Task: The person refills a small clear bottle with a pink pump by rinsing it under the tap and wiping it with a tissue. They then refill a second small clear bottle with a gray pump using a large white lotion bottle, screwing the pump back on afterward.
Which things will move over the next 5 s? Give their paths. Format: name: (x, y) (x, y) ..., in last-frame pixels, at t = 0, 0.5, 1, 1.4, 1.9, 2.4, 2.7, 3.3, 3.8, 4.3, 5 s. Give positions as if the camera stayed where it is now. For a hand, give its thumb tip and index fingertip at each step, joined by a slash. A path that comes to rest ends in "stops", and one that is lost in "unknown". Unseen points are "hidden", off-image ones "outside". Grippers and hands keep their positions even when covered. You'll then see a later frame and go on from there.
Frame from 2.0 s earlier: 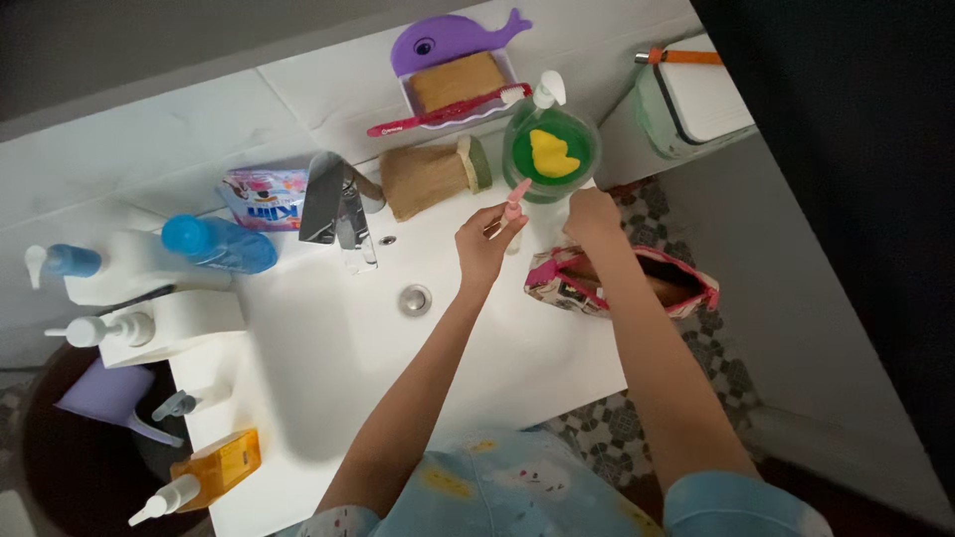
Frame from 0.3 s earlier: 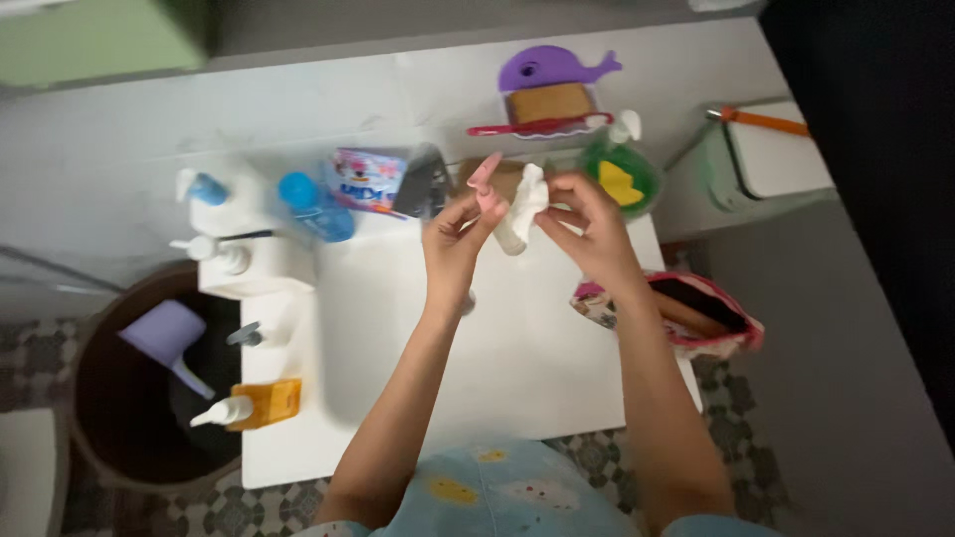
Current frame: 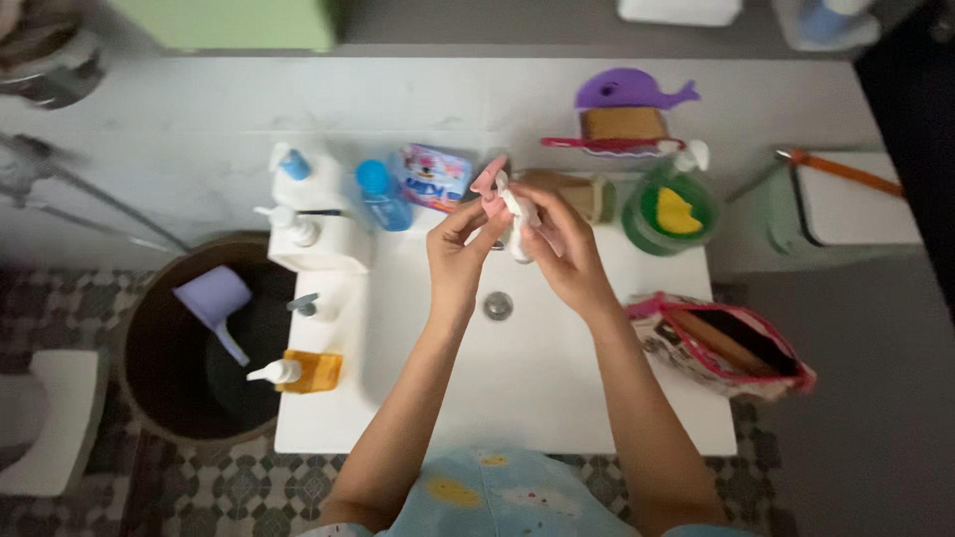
small clear bottle with pink pump: (506, 227) (412, 230) (385, 241) (384, 245) (390, 245) (397, 245) (389, 243) (408, 241) (415, 249) (430, 226) (440, 228)
white tissue: (519, 213) (403, 221) (408, 250) (424, 262) (444, 256) (450, 250) (389, 213) (432, 241) (461, 275) (469, 250) (431, 190)
left hand: (506, 218)/(502, 198) (401, 230)/(410, 214) (363, 233)/(374, 218) (351, 226)/(365, 211) (376, 241)/(368, 213) (375, 231)/(374, 220) (383, 232)/(382, 213) (403, 231)/(403, 216) (392, 222)/(396, 202) (450, 255)/(441, 234) (445, 258)/(449, 247)
right hand: (523, 230)/(517, 190) (411, 240)/(408, 224) (413, 269)/(414, 260) (428, 277)/(431, 257) (432, 279)/(448, 256) (448, 269)/(452, 251) (403, 242)/(398, 208) (433, 254)/(437, 235) (455, 283)/(454, 271) (456, 271)/(459, 245) (440, 204)/(432, 191)

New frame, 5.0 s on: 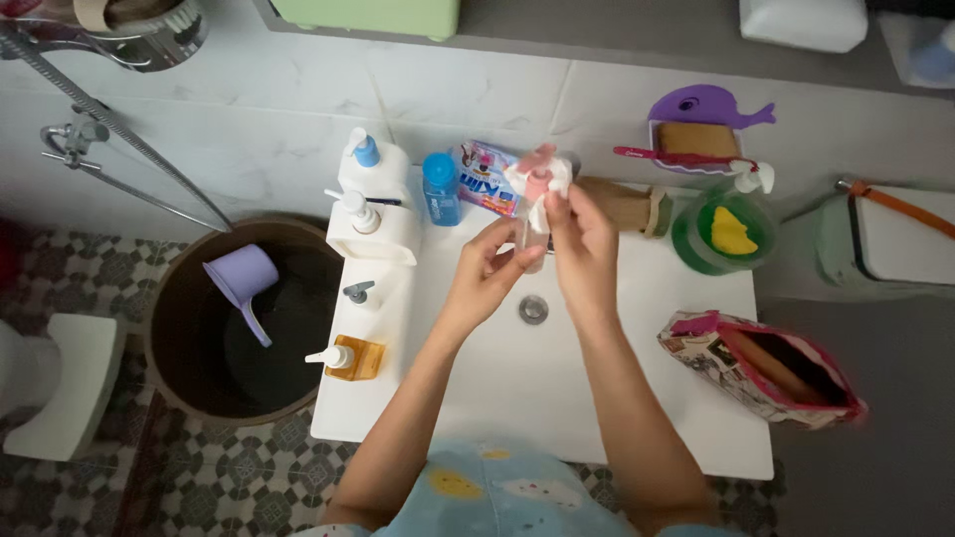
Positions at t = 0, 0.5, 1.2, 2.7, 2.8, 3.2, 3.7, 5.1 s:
small clear bottle with pink pump: (534, 221) (522, 208) (538, 231) (498, 193) (500, 193) (491, 202) (514, 223) (586, 231)
white tissue: (542, 182) (561, 200) (554, 177) (526, 234) (526, 237) (551, 237) (530, 250) (511, 239)
left hand: (537, 250)/(539, 240) (529, 242)/(528, 217) (544, 259)/(534, 233) (506, 234)/(512, 211) (506, 235)/(514, 214) (502, 235)/(499, 207) (521, 250)/(509, 210) (541, 267)/(499, 200)
right hand: (553, 196)/(539, 183) (562, 222)/(557, 225) (560, 193)/(563, 163) (530, 273)/(526, 247) (542, 274)/(535, 252) (564, 263)/(560, 241) (548, 261)/(529, 232) (558, 246)/(572, 211)

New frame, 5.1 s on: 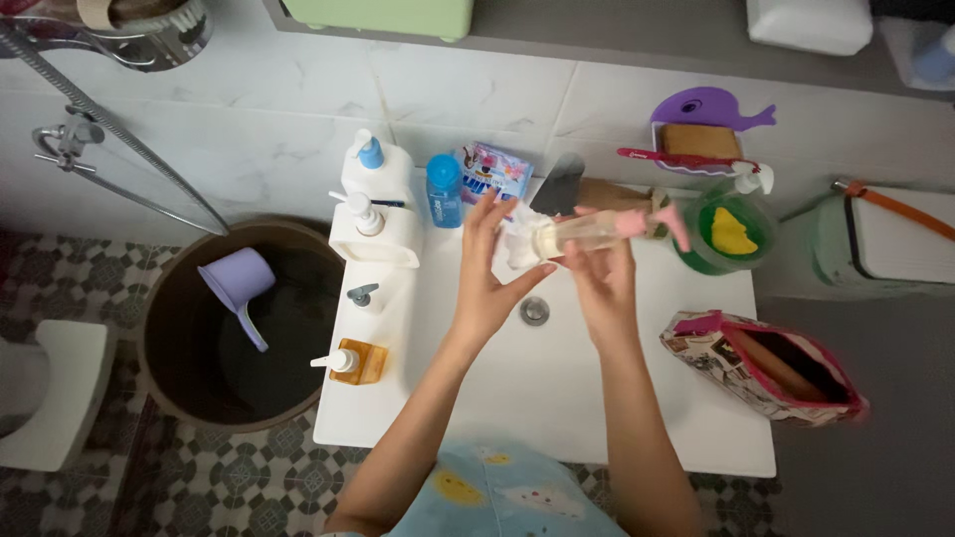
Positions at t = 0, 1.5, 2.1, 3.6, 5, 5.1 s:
small clear bottle with pink pump: (594, 230) (590, 226) (592, 208) (607, 209) (579, 272) (592, 272)
white tissue: (521, 239) (560, 225) (522, 232) (580, 233) (563, 240) (563, 264)
left hand: (550, 266)/(509, 200) (533, 261)/(552, 225) (510, 251)/(515, 230) (565, 267)/(575, 238) (546, 278)/(552, 251) (550, 290)/(559, 266)
right hand: (567, 245)/(580, 210) (561, 246)/(601, 196) (574, 227)/(608, 172) (595, 221)/(608, 195) (563, 298)/(594, 241) (577, 298)/(607, 243)

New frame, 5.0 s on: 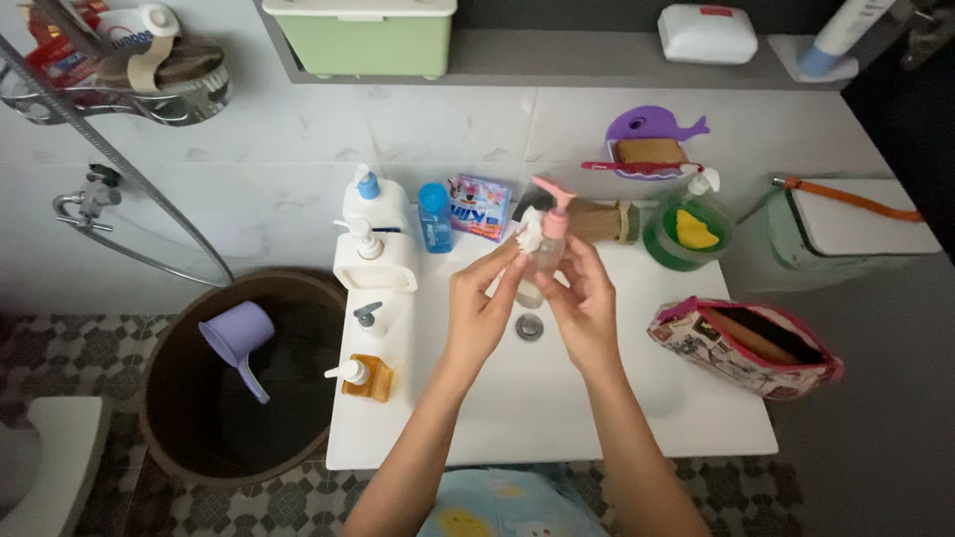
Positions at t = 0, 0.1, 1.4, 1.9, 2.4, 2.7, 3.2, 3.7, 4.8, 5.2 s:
small clear bottle with pink pump: (546, 254) (556, 252) (570, 239) (576, 262) (548, 300) (487, 327) (414, 379) (398, 403) (388, 408) (401, 422)
white tissue: (530, 230) (532, 248) (526, 269) (550, 272) (506, 315) (458, 347) (394, 406) (351, 446) (360, 462) (423, 469)
left hand: (520, 262)/(523, 241) (525, 269)/(530, 251) (499, 271)/(520, 263) (527, 283)/(549, 284) (489, 327)/(510, 326) (459, 366)/(466, 352) (399, 422)/(409, 408) (352, 454)/(365, 439) (358, 470)/(375, 457) (420, 466)/(437, 459)
right hand: (536, 276)/(555, 228) (547, 273)/(565, 228) (568, 262)/(575, 214) (571, 277)/(594, 240) (538, 316)/(556, 277) (484, 346)/(492, 303) (412, 396)/(412, 356) (388, 424)/(392, 392) (393, 427)/(396, 392) (432, 405)/(431, 381)

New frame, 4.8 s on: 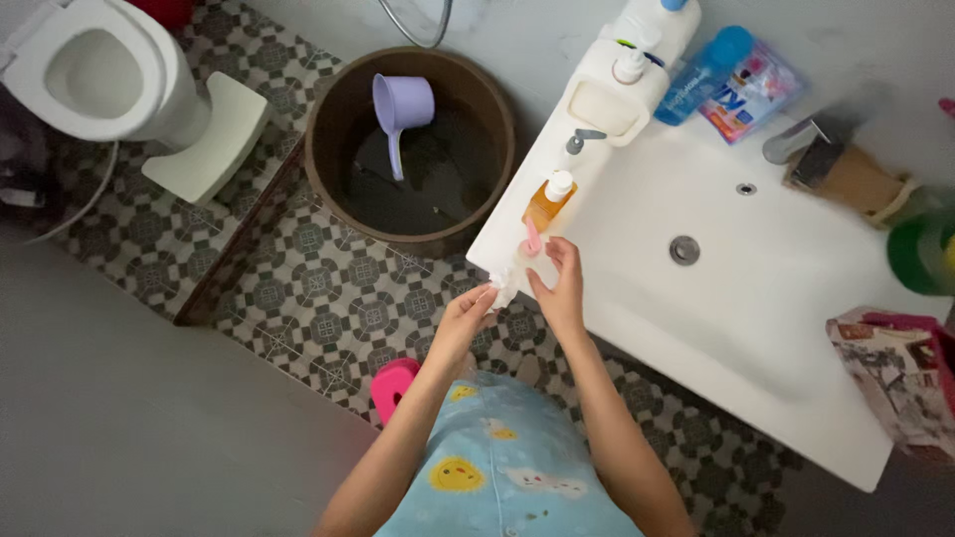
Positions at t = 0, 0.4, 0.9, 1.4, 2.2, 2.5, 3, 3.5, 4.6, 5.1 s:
small clear bottle with pink pump: (530, 249) (526, 270) stops
white tissue: (501, 288) (557, 327) (656, 303) (747, 302) (846, 350) (933, 433) (944, 446) stops
large white lotion bottle with blue pump: (657, 27) (657, 27) (657, 27) (657, 27) (657, 27) (657, 27) (657, 27) (657, 27) (627, 29) (629, 22)
left hand: (490, 291)/(503, 287) (548, 320)/(562, 321) (632, 304)/(646, 312) (726, 285)/(731, 293) (845, 327)/(838, 321) (909, 388)/(898, 384) (900, 393)/(899, 391) (829, 277)/(829, 269) (583, 123)/(593, 100) (530, 98)/(545, 77)
right hand: (531, 270)/(551, 240) (596, 275)/(605, 250) (663, 309)/(687, 293) (748, 299)/(754, 288) (845, 348)/(847, 340) (926, 423)/(940, 419) (927, 437)/(947, 430) (865, 325)/(879, 313) (617, 61)/outside (615, 69)/(641, 7)

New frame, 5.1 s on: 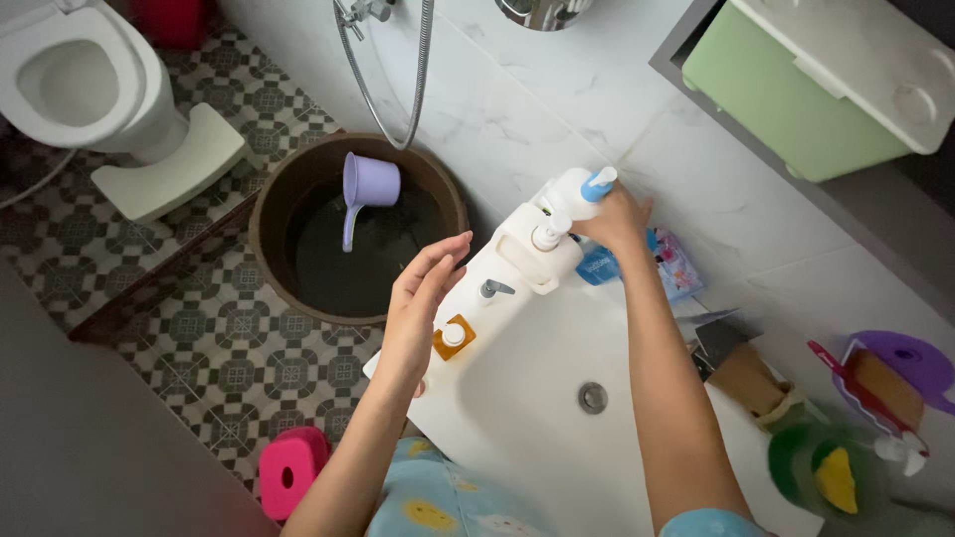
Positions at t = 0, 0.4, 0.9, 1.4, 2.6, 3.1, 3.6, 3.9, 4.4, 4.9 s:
large white lotion bottle with blue pump: (571, 198) (575, 195) (589, 178) (663, 193) (737, 506) outside outside outside outside outside
left hand: (446, 258)/(468, 240) (448, 257)/(469, 240) (443, 260)/(465, 243) (485, 268)/(510, 252) (677, 472)/(687, 436) outside/(702, 525) outside outside/(734, 530) outside/(818, 536) outside
right hand: (559, 227)/(591, 183) (563, 218)/(592, 186) (578, 193)/(616, 159) (642, 207)/(700, 179) (716, 525)/(798, 525) outside outside outside outside outside

